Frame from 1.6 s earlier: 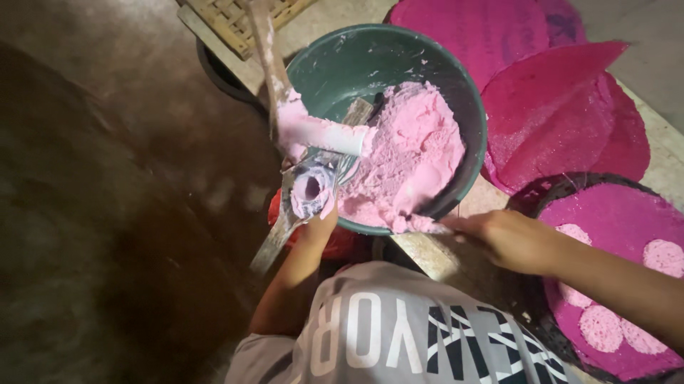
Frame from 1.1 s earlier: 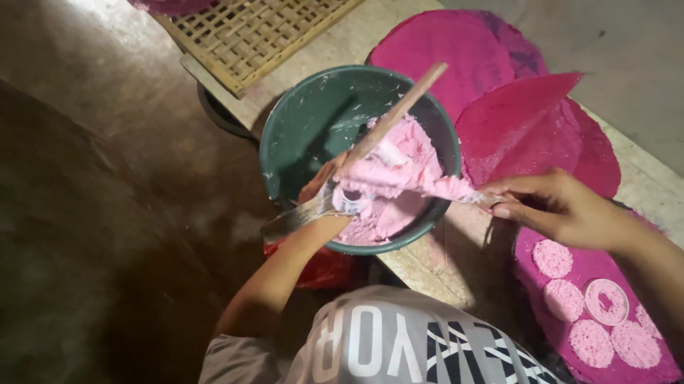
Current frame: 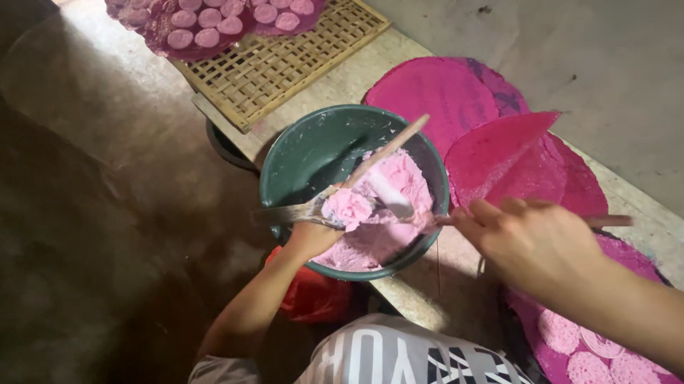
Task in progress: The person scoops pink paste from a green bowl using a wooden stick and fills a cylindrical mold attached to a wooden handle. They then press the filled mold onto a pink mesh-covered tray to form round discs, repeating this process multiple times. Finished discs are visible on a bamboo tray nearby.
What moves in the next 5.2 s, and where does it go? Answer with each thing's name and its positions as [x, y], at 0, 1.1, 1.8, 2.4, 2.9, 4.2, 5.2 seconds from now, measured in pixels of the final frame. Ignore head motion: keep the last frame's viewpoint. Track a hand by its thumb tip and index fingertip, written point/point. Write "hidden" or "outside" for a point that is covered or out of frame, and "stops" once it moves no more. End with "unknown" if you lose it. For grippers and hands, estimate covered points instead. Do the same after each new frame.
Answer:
wooden hand press with brass cylinder and plunger: [344, 197] [346, 206] [316, 176] [320, 159] [322, 160] [564, 345] outside
wooden scooping stick: [470, 221] [410, 226] [410, 192] [380, 205] [395, 189] [405, 205] [405, 205]
left hand: [353, 223]/[349, 187] [354, 212]/[350, 181] [333, 185]/[326, 168] [336, 167]/[294, 129] [331, 168]/[292, 129] [552, 375]/[573, 342] [641, 215]/[662, 223]
right hand: [487, 242]/[456, 215] [423, 244]/[411, 225] [447, 221]/[421, 187] [393, 224]/[388, 201] [408, 214]/[399, 194] outside/[659, 351] outside/[682, 375]

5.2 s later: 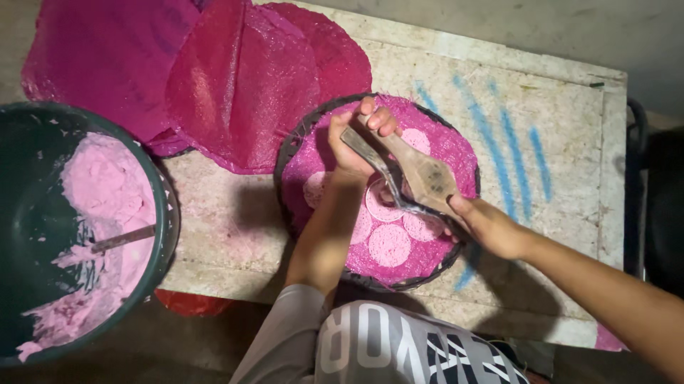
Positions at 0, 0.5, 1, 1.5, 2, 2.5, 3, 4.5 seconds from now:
wooden hand press with brass cylinder and plunger: [417, 183] [419, 179] [465, 178] [521, 236] [541, 243] [487, 202] [387, 163] [363, 139]
white plastic ring: [384, 202] [384, 202] [388, 200] [397, 203] [380, 180] [364, 168] [356, 173] [356, 173]
left hand: [345, 116]/[363, 116] [355, 100]/[382, 102] [362, 219]/[378, 192] [376, 224]/[394, 185] [380, 207]/[376, 144] [356, 188]/[364, 165] [284, 101]/[312, 102] [289, 89]/[301, 96]
right hand: [456, 197]/[444, 233] [455, 197]/[440, 229] [498, 219]/[453, 212] [534, 300]/[480, 247] [548, 306]/[489, 243] [510, 261]/[460, 221] [423, 161]/[418, 201] [397, 145]/[412, 171]

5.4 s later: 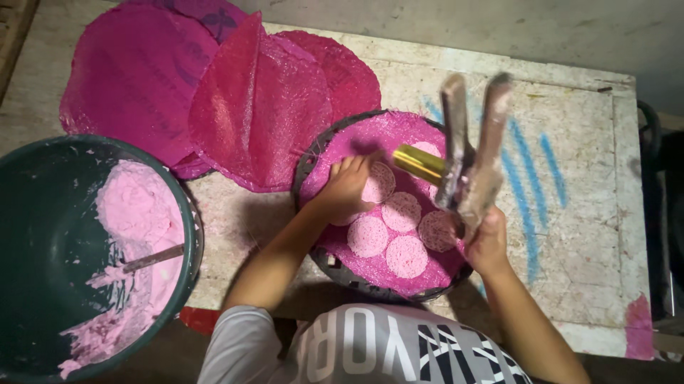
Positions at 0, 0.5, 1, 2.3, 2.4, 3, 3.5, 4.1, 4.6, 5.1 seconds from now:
wooden hand press with brass cylinder and plunger: [468, 181] [542, 218] [395, 301] [17, 343] [24, 337] [25, 334] outside [2, 293] outside outside
wooden scooping stick: [153, 258] [153, 258] [153, 258] hidden hidden [152, 256] [127, 265] [157, 277] [165, 269] [161, 255]
white plastic ring: [375, 182] [383, 139] [380, 161] stops
left hand: [373, 208]/[374, 151] [389, 167]/[386, 101] [390, 328]/[402, 304] [28, 363]/[30, 338] [40, 355]/[45, 329] [36, 333]/outside [8, 323]/outside [53, 305]/[34, 290] [10, 311]/outside outside
right hand: [498, 218]/[455, 204] [560, 258]/[510, 241] [444, 330]/[455, 262] [89, 322]/[83, 299] [90, 317]/[91, 299] [108, 297]/[120, 279] [128, 314]/[42, 301] [118, 304]/[114, 306] [150, 295]/[152, 319] [159, 286]/[164, 296]

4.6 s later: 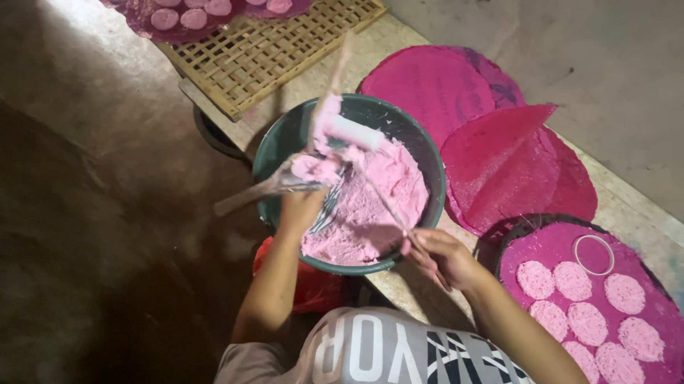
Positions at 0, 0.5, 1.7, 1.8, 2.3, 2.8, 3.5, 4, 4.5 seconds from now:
wooden hand press with brass cylinder and plunger: [315, 158] [308, 154] [317, 164] [319, 168] [330, 160] [334, 147] [344, 176] [273, 149] [526, 265]
wooden scooping stick: [398, 222] [396, 211] [434, 199] [398, 178] [397, 197] [388, 197] [420, 211] [425, 220] [400, 205]
left hand: [329, 185]/[325, 168] [323, 176]/[311, 150] [330, 184]/[321, 155] [333, 179]/[325, 154] [341, 171]/[316, 139] [339, 169]/[322, 138] [348, 181]/[343, 155] [337, 198]/[336, 172] [467, 292]/[485, 280]
right hand: [417, 232]/[403, 248] [422, 230]/[410, 239] [450, 214]/[422, 190] [423, 201]/[408, 168] [419, 228]/[405, 197] [409, 222]/[397, 196] [433, 224]/[423, 209] [444, 236]/[432, 212] [650, 234]/[599, 177]

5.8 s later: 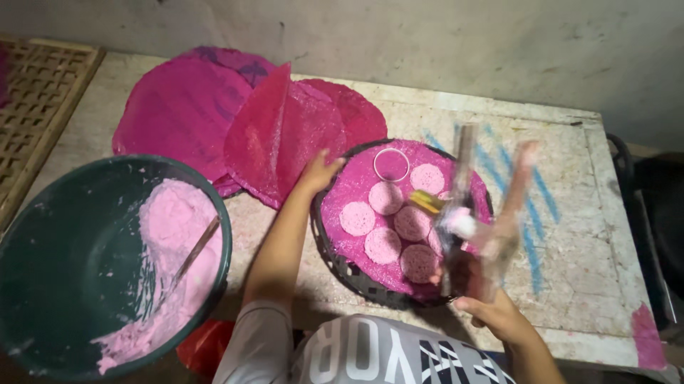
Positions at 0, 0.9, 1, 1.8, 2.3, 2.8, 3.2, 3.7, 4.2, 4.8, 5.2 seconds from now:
wooden hand press with brass cylinder and plunger: [468, 226] [487, 220] [484, 222] [542, 245] [491, 229] [407, 241] [390, 216] [389, 217] [373, 218] [384, 212] [417, 220]
round black tray covered with pink mesh: [403, 224] [405, 216] [406, 217] [421, 226] stops
left hand: [348, 164]/[345, 154] [347, 258]/[307, 225] [346, 254]/[318, 229] [362, 269]/[359, 248] [378, 263]/[354, 210] [334, 197]/[354, 172] [311, 179]/[321, 169] [316, 182]/[330, 175] [301, 175]/[318, 174] [315, 167]/[330, 167] [345, 205]/[344, 189]
right hand: [457, 297]/[457, 258] [458, 289]/[454, 250] [456, 292]/[451, 253] [491, 305]/[499, 263] [474, 297]/[463, 261] [454, 255]/[432, 277] [421, 212]/[430, 258] [417, 220]/[433, 252] [406, 228]/[414, 259] [411, 222]/[419, 247] [457, 253]/[422, 243]

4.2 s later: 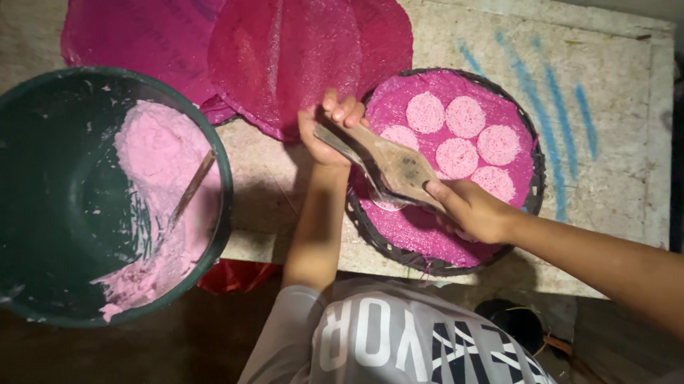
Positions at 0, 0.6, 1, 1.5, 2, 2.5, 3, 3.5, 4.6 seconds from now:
wooden hand press with brass cylinder and plunger: [395, 171] [409, 163] [454, 179] [582, 220] [589, 215] [507, 164] [414, 174] [380, 173] [389, 159]
white plastic ring: [388, 192] [388, 192] [388, 192] [410, 209] [378, 189] stops
left hand: [307, 115]/[329, 113] [324, 103]/[343, 103] [361, 153]/[360, 131] [413, 233]/[394, 175] [401, 239]/[378, 193] [345, 164]/[344, 129] [303, 111]/[355, 104] [276, 132]/[305, 136] [300, 114]/[327, 125]
right hand: [435, 184]/[438, 216] [442, 175]/[444, 201] [505, 225]/[455, 203] [608, 274]/[558, 225] [616, 271]/[554, 223] [538, 209]/[482, 205] [452, 173]/[440, 210] [413, 170]/[442, 200] [425, 163]/[441, 188]

